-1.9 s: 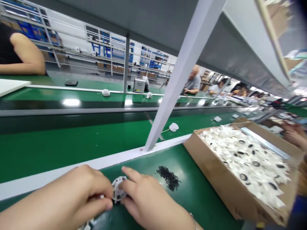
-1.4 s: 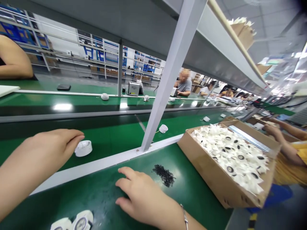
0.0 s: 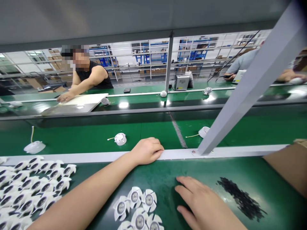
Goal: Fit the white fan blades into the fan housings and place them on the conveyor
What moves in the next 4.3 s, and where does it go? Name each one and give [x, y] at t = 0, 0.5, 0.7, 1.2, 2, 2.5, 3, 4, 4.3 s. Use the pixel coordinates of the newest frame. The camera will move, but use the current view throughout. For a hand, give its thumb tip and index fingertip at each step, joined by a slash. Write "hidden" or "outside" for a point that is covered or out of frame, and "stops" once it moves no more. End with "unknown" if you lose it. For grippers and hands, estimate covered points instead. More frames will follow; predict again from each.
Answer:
white fan housing with wire: [204, 132] [204, 132] [204, 132] [204, 132] [167, 138] [166, 210] [130, 216] [134, 198] [133, 197]
left hand: [162, 151]/[164, 152] [162, 152]/[165, 150] [163, 151]/[166, 149] [165, 153]/[166, 142] [162, 137]/[164, 138] [170, 172]/[176, 182] [158, 177]/[157, 189] [150, 156]/[147, 164] [146, 157]/[150, 163]
right hand: [186, 203]/[175, 194] [186, 201]/[176, 193] [186, 202]/[175, 194] [186, 204]/[176, 194] [183, 196]/[174, 185] [168, 218]/[161, 203] [149, 219]/[147, 206] [162, 204]/[159, 196] [157, 202]/[154, 195]

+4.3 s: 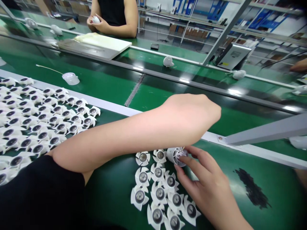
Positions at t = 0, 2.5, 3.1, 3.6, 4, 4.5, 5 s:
white fan housing with wire: [177, 156] [151, 96] stops
white fan housing with wire: [298, 142] [298, 142] [298, 142] [298, 142] [298, 142] [298, 142] [279, 113]
left hand: [189, 124]/[194, 132] [189, 125]/[189, 125] [190, 123]/[191, 124] [191, 123]/[192, 123] [191, 122]/[192, 122] [190, 124]/[189, 112] [192, 110]/[197, 113]
right hand: [181, 164]/[179, 158] [183, 160]/[180, 155] [183, 163]/[181, 158] [180, 165]/[178, 162] [177, 170]/[175, 163] [179, 169]/[176, 162] [183, 167]/[178, 160]

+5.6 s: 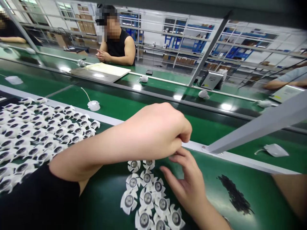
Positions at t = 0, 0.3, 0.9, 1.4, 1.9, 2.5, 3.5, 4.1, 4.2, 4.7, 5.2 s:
white fan housing with wire: [176, 146] [159, 167] hidden hidden [154, 147] [163, 146] [195, 150] [178, 159] [177, 158] [180, 145] [150, 117]
white fan blade: [149, 164] hidden hidden hidden hidden hidden [180, 160] hidden hidden hidden hidden
left hand: [177, 136]/[181, 146] [170, 138]/[171, 147] [171, 146]/[165, 145] [172, 137]/[168, 141] [160, 129]/[162, 132] [156, 147]/[165, 138] [175, 154]/[178, 155] [183, 163]/[179, 156] [182, 162]/[177, 155] [185, 141]/[181, 145] [147, 107]/[146, 106]
right hand: [164, 167]/[168, 158] [156, 168]/[157, 156] [154, 169]/[148, 160] [162, 161]/[159, 154] [162, 159]/[160, 151] [170, 154]/[170, 149] [199, 159]/[199, 153] [181, 169]/[177, 166] [180, 168]/[176, 165] [181, 160]/[180, 147] [181, 161]/[180, 152]

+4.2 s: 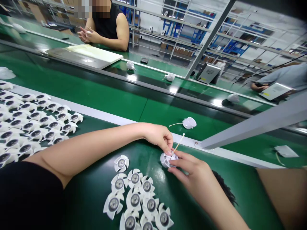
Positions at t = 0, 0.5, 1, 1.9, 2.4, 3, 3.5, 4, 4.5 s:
white fan housing with wire: [169, 159] [173, 148] [140, 111] outside stops
white fan housing with wire: [189, 123] [189, 123] [189, 123] [177, 141] [161, 165] [144, 163] [120, 176] [119, 172] [163, 134]
white fan blade: [121, 163] [121, 163] [121, 163] [121, 163] [121, 163] [127, 158] hidden hidden hidden
left hand: [174, 161]/[169, 152] [179, 140]/[173, 143] [138, 99]/[137, 98] [176, 126]/[178, 125] [204, 113]/[203, 117] [124, 174]/[131, 154] [131, 143]/[132, 139] [131, 150]/[130, 141] [135, 151]/[132, 143]
right hand: [171, 167]/[167, 164] [172, 158]/[173, 145] [172, 159]/[172, 149] [173, 159]/[185, 138] [166, 162]/[160, 144] [148, 152]/[150, 144] [134, 163]/[134, 157] [136, 158]/[133, 154] [165, 133]/[165, 121]

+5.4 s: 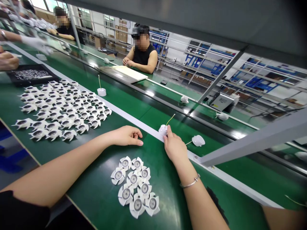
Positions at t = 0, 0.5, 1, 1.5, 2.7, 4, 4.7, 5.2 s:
white fan housing with wire: [164, 130] [156, 126] stops
white fan housing with wire: [198, 141] [198, 141] [161, 139] [145, 146] [142, 143] [148, 148] [170, 132] [170, 132]
left hand: [143, 145]/[141, 139] [143, 147]/[141, 140] [150, 151]/[152, 128] [147, 155]/[151, 140] [141, 137]/[143, 133] [145, 144]/[141, 145] [145, 149]/[142, 144] [144, 150]/[142, 145]
right hand: [166, 136]/[169, 127] [182, 142]/[178, 141] [186, 127]/[187, 124] [152, 150]/[151, 141] [147, 151]/[148, 146] [153, 153]/[155, 153] [187, 141]/[190, 136] [193, 146]/[188, 145]

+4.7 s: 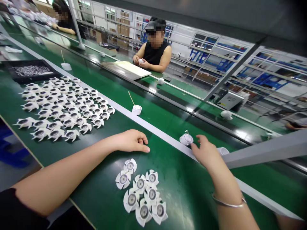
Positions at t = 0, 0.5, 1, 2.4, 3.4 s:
white fan housing with wire: [223, 152] [223, 152] hidden [159, 145] [145, 156]
left hand: [151, 151]/[147, 145] [150, 153]/[147, 146] [150, 153]/[147, 146] [152, 143]/[148, 145] [146, 155]/[146, 145]
right hand: [195, 143]/[197, 137] [201, 147]/[194, 146] [203, 140]/[200, 134] [162, 150]/[161, 148] [149, 163]/[143, 163]

